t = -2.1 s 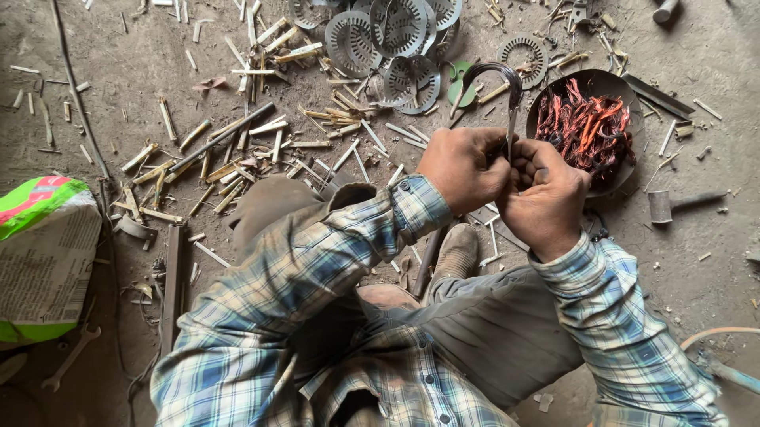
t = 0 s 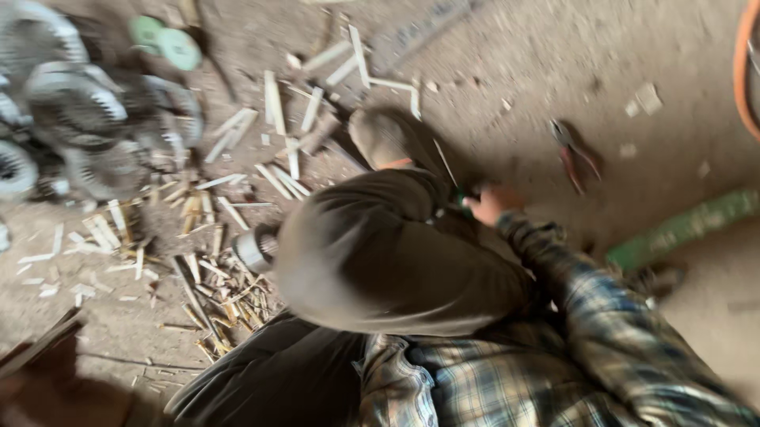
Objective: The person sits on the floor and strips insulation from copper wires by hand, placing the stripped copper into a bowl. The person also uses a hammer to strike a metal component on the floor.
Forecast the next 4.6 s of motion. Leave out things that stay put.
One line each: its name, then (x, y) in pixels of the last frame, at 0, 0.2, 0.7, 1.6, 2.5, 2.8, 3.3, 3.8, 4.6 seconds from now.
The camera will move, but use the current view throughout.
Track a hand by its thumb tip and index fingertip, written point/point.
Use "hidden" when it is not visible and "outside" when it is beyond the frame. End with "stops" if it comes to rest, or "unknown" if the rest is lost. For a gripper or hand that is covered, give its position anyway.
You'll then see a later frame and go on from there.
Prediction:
bent bundle of copper wire: (42, 342) outside (41, 323) (31, 300) (55, 268) (63, 281) (86, 279) (72, 267) (79, 244)
green-handled screwdriver: (458, 190) (449, 181) outside outside hidden hidden hidden hidden hidden
left hand: outside (20, 340)/outside (92, 304)/(71, 295) (90, 328)/(82, 313) (52, 294)/(56, 270) (79, 296)/(87, 284) (108, 296)/(118, 289) (123, 284)/(100, 259) (126, 271)/(103, 239)
right hand: (463, 198)/(479, 193) (446, 196)/(462, 178) outside (155, 280)/(142, 283) (170, 264)/(168, 254) (136, 282)/(115, 273) (153, 282)/(154, 275) (146, 283)/(137, 273) (164, 263)/(165, 261)

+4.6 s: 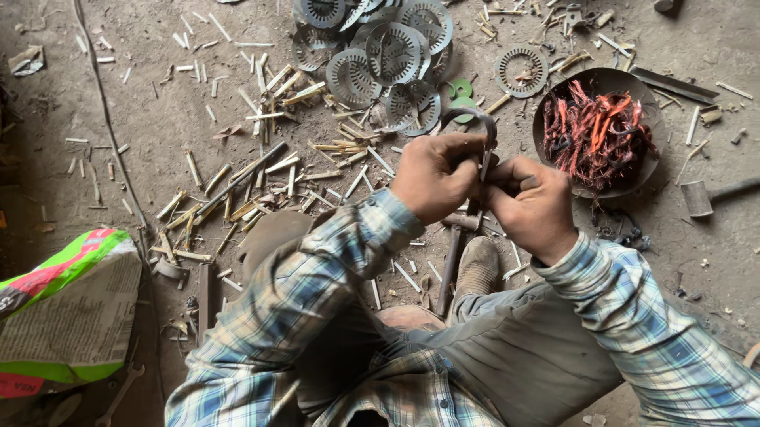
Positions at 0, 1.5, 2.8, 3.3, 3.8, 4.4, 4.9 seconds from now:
bent bundle of copper wire: (487, 128) (480, 135) (478, 140) (482, 141) (488, 142) (465, 133) (476, 138)
left hand: (474, 160)/(486, 139) (473, 146)/(482, 135) (490, 143)/(490, 145) (491, 154)/(499, 157) (493, 162)/(505, 155) (468, 134)/(482, 134) (475, 151)/(450, 138)
right hand: (483, 182)/(485, 182) (486, 180)/(481, 180) (484, 167)/(482, 162) (495, 178)/(484, 177) (499, 171)/(486, 178) (497, 173)/(477, 161) (495, 187)/(492, 194)

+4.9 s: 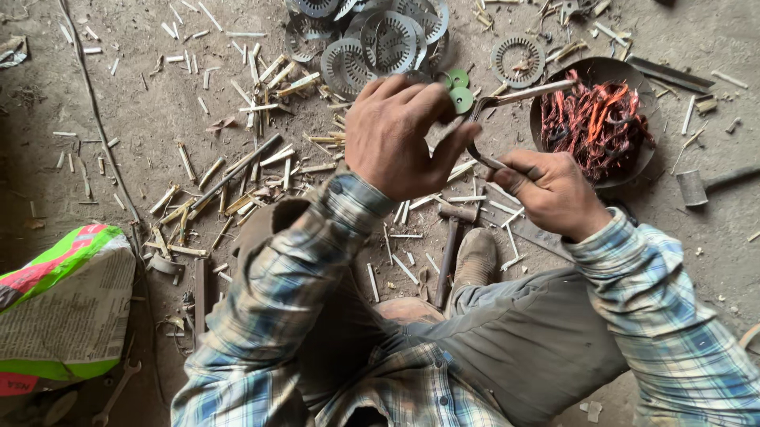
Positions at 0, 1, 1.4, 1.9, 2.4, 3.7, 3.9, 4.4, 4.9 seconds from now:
bent bundle of copper wire: (477, 125) (487, 189) (486, 178) (469, 190) (476, 185) (465, 188) (475, 195) (464, 201) (455, 214)
left hand: (478, 136)/(452, 124) (482, 213)/(483, 191) (482, 197)/(474, 185) (470, 217)/(460, 204) (485, 208)/(474, 193) (453, 204)/(445, 197) (456, 208)/(455, 197) (453, 205)/(443, 204) (457, 217)/(460, 223)
right hand: (497, 174)/(494, 182) (498, 202)/(488, 195) (505, 181)/(494, 183) (506, 188)/(497, 178) (492, 174)/(491, 180) (563, 136)/(528, 137) (546, 169)/(519, 170) (519, 216)/(528, 214) (573, 145)/(569, 161)

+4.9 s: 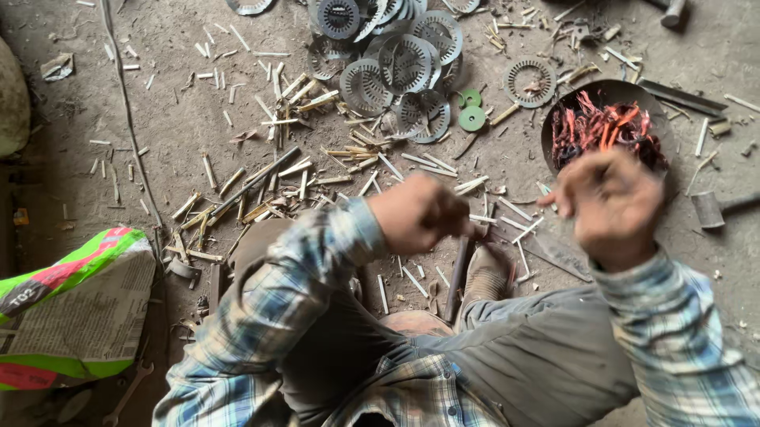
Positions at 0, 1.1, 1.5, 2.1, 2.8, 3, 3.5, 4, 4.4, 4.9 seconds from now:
bent bundle of copper wire: (463, 228) (545, 154) (540, 214) (526, 263) (541, 251) (551, 249) (549, 283) (530, 232) (548, 226) (568, 220)
left hand: (465, 230)/(468, 236) (486, 184)/(489, 164) (481, 201)/(505, 165) (501, 273)/(493, 277) (505, 219)/(517, 189) (513, 217)/(521, 194) (517, 293)/(504, 304) (506, 225)/(512, 201) (517, 208)/(513, 216) (441, 130)/(448, 84)
right hand: (577, 165)/(573, 180) (557, 170)/(554, 152) (530, 183)/(516, 187) (513, 264)/(523, 249) (537, 204)/(527, 222) (549, 207)/(541, 214) (541, 265)/(553, 256) (522, 215)/(520, 214) (543, 220)/(546, 213) (574, 204)/(571, 206)

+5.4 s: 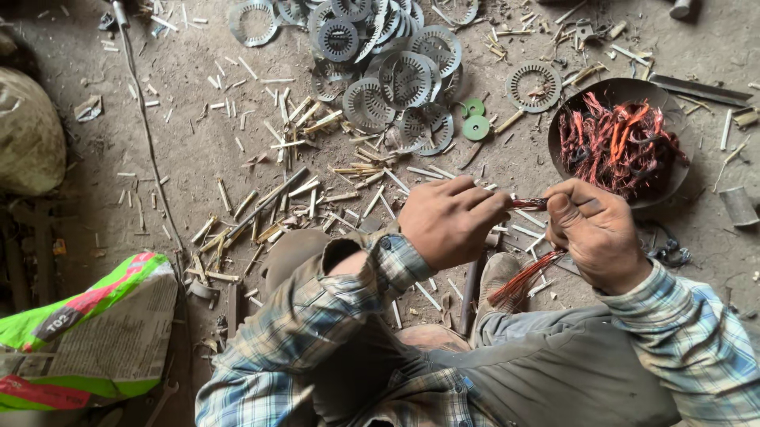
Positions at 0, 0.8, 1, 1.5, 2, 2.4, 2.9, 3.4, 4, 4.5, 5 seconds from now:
bent bundle of copper wire: (550, 228) (562, 237) (550, 237) (526, 249) (538, 220) (510, 214) (522, 222) (520, 210) (522, 208) (541, 185) (528, 199)
left hand: (501, 234)/(506, 192) (491, 235)/(511, 194) (489, 241)/(506, 219) (488, 237)/(494, 215) (488, 209)/(483, 213) (495, 211)/(500, 197) (476, 209)/(475, 203) (490, 201)/(508, 183) (486, 197)/(499, 190) (498, 214)/(507, 223) (513, 206)/(519, 198)
right hand: (556, 200)/(542, 207) (563, 232)/(573, 219) (551, 235)/(555, 221) (535, 228)/(513, 239) (526, 235)/(542, 218) (519, 229)/(519, 207) (494, 237)/(494, 217) (530, 232)/(530, 226) (533, 217)/(533, 208) (556, 181)/(546, 189) (549, 200)/(533, 203)

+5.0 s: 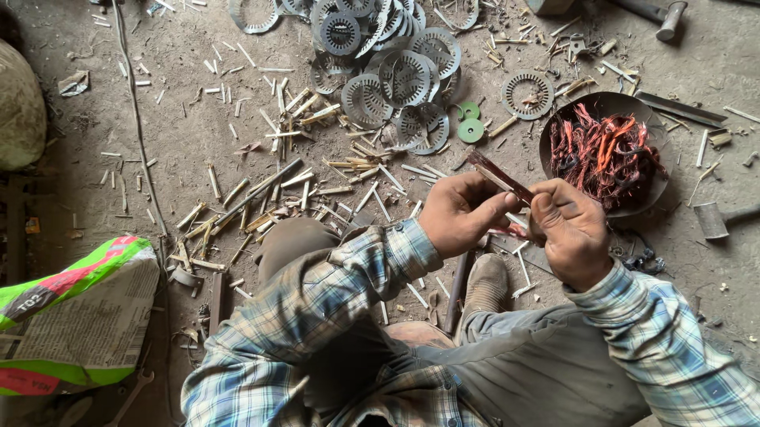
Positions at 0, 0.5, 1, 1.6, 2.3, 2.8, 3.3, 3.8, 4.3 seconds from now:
bent bundle of copper wire: (522, 196) (514, 197) (518, 201) (524, 214) (530, 194) (570, 197) (545, 201) (572, 194) (547, 204)
left hand: (509, 202)/(514, 195) (494, 205)/(502, 201) (496, 200)/(503, 203) (495, 205)/(502, 209) (492, 191)/(494, 200) (442, 163)/(449, 138) (500, 202)/(484, 133) (424, 157)/(436, 132) (496, 200)/(518, 181)
right hand: (543, 197)/(527, 200) (514, 214)/(522, 204) (514, 216)/(531, 206) (552, 201)/(526, 206) (549, 186)/(548, 189) (596, 183)/(584, 185) (554, 202)/(555, 199) (597, 183)/(585, 190) (576, 178)/(578, 208)

